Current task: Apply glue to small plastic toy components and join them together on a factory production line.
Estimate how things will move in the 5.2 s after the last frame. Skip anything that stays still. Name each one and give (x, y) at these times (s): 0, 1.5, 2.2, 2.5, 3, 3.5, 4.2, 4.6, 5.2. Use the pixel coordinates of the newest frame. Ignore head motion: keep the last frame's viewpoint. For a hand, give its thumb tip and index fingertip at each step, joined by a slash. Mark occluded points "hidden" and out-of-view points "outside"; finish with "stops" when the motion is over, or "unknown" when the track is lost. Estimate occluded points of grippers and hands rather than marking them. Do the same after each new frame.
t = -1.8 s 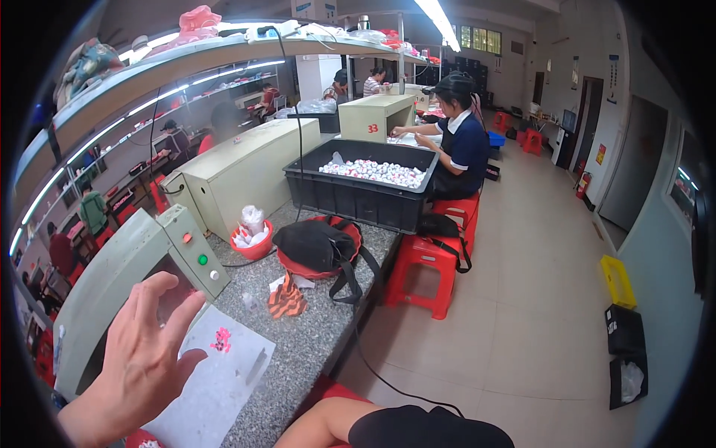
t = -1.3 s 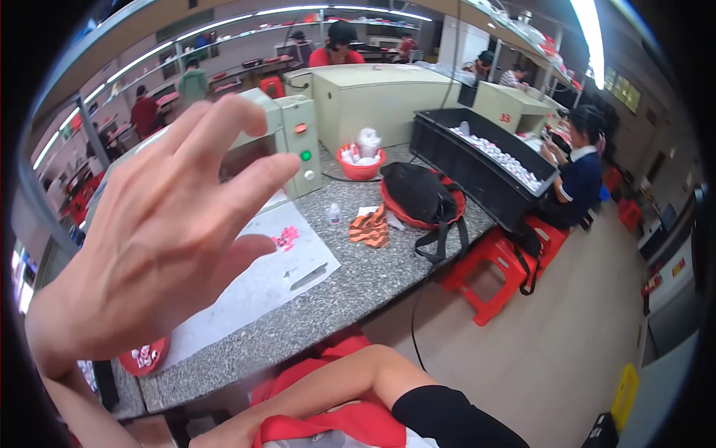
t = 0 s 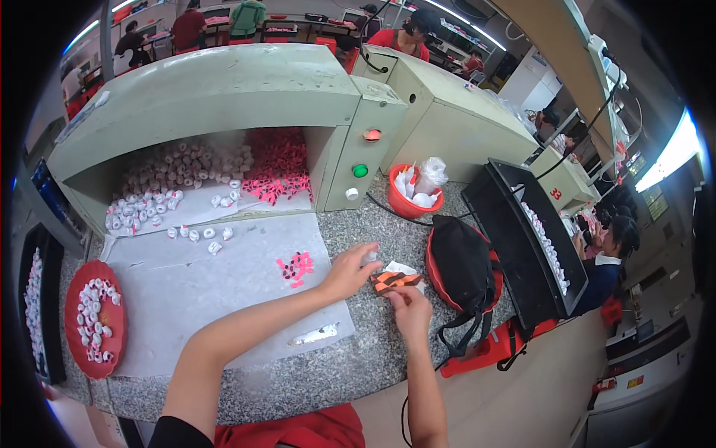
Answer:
small clear glue bottle: (369, 258) (292, 445) (296, 444) (298, 445) (295, 446) (298, 445) (298, 444) (292, 427) (360, 254)
metal snips: (314, 335) (296, 396) (278, 407) (274, 410) hidden hidden hidden (367, 273) hidden
bunch of pink plastic pieces: (295, 268) (295, 268) (295, 268) (295, 268) (295, 268) (295, 268) (295, 268) (295, 268) (311, 267)
left hand: (377, 263)/(374, 241) (283, 413)/(299, 414) (287, 413)/(300, 413) (288, 414)/(299, 414) (289, 414)/(297, 415) (293, 414)/(299, 414) (294, 414)/(299, 414) (295, 411)/(290, 410) (320, 281)/(318, 249)
right hand: (393, 293)/(395, 287) (319, 380)/(311, 378) (311, 408)/(294, 401) (308, 409)/(292, 404) (305, 413)/(291, 409) (306, 411)/(294, 409) (307, 407)/(293, 404) (377, 292)/(376, 277) (347, 255)/(350, 242)

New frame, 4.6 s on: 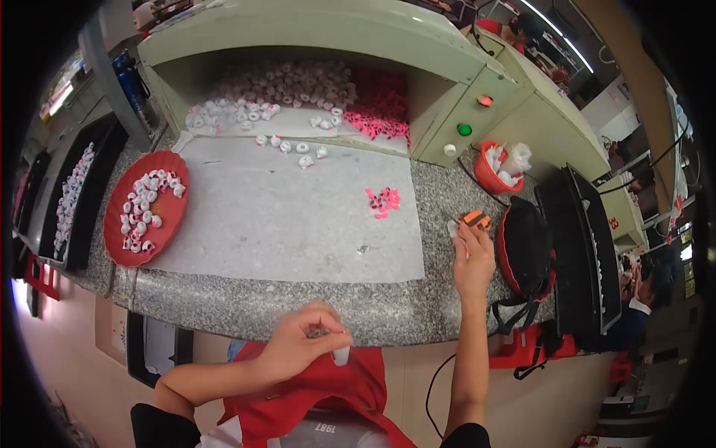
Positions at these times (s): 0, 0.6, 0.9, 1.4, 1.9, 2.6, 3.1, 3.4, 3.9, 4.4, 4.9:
small clear glue bottle: (341, 352) (447, 205) (426, 215) (409, 224) (407, 224) (437, 217) (433, 219) (429, 220) (436, 217) (443, 214) (397, 216)
handful of white toy heads: hidden hidden hidden hidden hidden hidden (247, 108) (247, 108) (250, 114) (270, 148) (264, 156)
left hand: (345, 338)/(340, 335) (398, 221)/(403, 190) (397, 213)/(385, 204) (384, 83)/(382, 78) (402, 79)/(403, 71) (367, 206)/(363, 191) (371, 151)/(369, 140) (324, 156)/(319, 136) (284, 109)/(272, 109) (305, 159)/(310, 141) (304, 202)/(313, 185)
right hand: (451, 243)/(455, 228) (431, 202)/(435, 192) (414, 210)/(417, 204) (396, 221)/(398, 216) (395, 224)/(397, 215) (424, 212)/(426, 208) (421, 216)/(423, 208) (416, 220)/(425, 205) (429, 211)/(430, 213) (419, 211)/(423, 206) (380, 223)/(385, 203)

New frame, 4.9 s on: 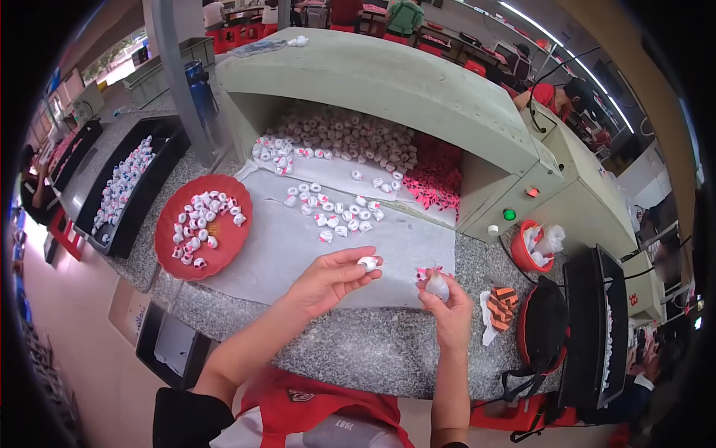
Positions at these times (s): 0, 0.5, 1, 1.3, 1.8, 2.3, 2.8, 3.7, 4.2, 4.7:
small clear glue bottle: (437, 288) (493, 301) (486, 285) (496, 286) (424, 275) (436, 282) (429, 293) (404, 319) stops
metal snips: hidden hidden hidden (494, 272) (413, 263) (434, 315) stops
white toy head: (367, 264) (364, 305) (397, 341) (401, 343) (402, 351) (378, 272) (363, 261) (366, 272) stops
left hand: (360, 263)/(369, 247) (360, 308)/(369, 295) (393, 350)/(403, 339) (397, 349)/(410, 338) (407, 347)/(408, 348) (375, 284)/(381, 258) (353, 261)/(361, 246) (366, 284)/(364, 259) stops
right hand: (422, 292)/(429, 274) (483, 295)/(488, 294) (491, 288)/(489, 274) (496, 288)/(497, 272) (427, 280)/(424, 266) (418, 286)/(431, 259) (420, 290)/(430, 274) (388, 318)/(406, 297) (386, 320)/(404, 298) (384, 320)/(396, 300)

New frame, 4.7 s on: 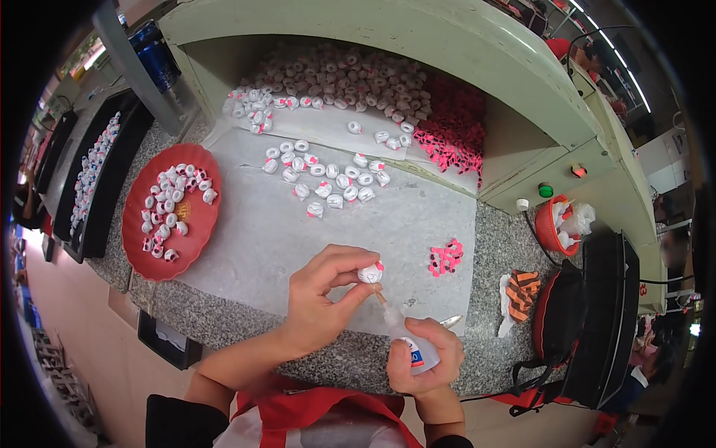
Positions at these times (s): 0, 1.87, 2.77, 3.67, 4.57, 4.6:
small clear glue bottle: (414, 345) (426, 340) (436, 333) (429, 301) stops
white toy head: (370, 272) (369, 270) (371, 270) (384, 274) stops
left hand: (368, 286)/(373, 257) (371, 287)/(369, 255) (369, 288)/(369, 254) (380, 286)/(385, 259) (380, 287)/(389, 265) (379, 287)/(389, 265)
right hand: (392, 337)/(409, 319) (405, 332)/(425, 312) (423, 324)/(435, 301) (392, 289)/(401, 281) (392, 288)/(397, 274) (392, 288)/(397, 274)

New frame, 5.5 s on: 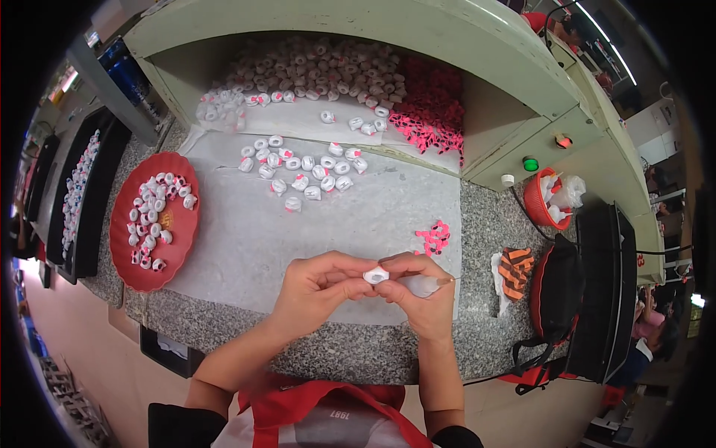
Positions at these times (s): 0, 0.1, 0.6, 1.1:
small clear glue bottle: (422, 286) (422, 279) (418, 280) (389, 280)
white toy head: (376, 276) (376, 274) (375, 272) (342, 276)
left hand: (364, 286)/(365, 262) (364, 287)/(364, 264) (366, 283)/(365, 263) (325, 278)/(327, 262)
right hand: (375, 286)/(388, 264) (377, 285)/(390, 264) (374, 281)/(383, 260) (349, 283)/(358, 273)

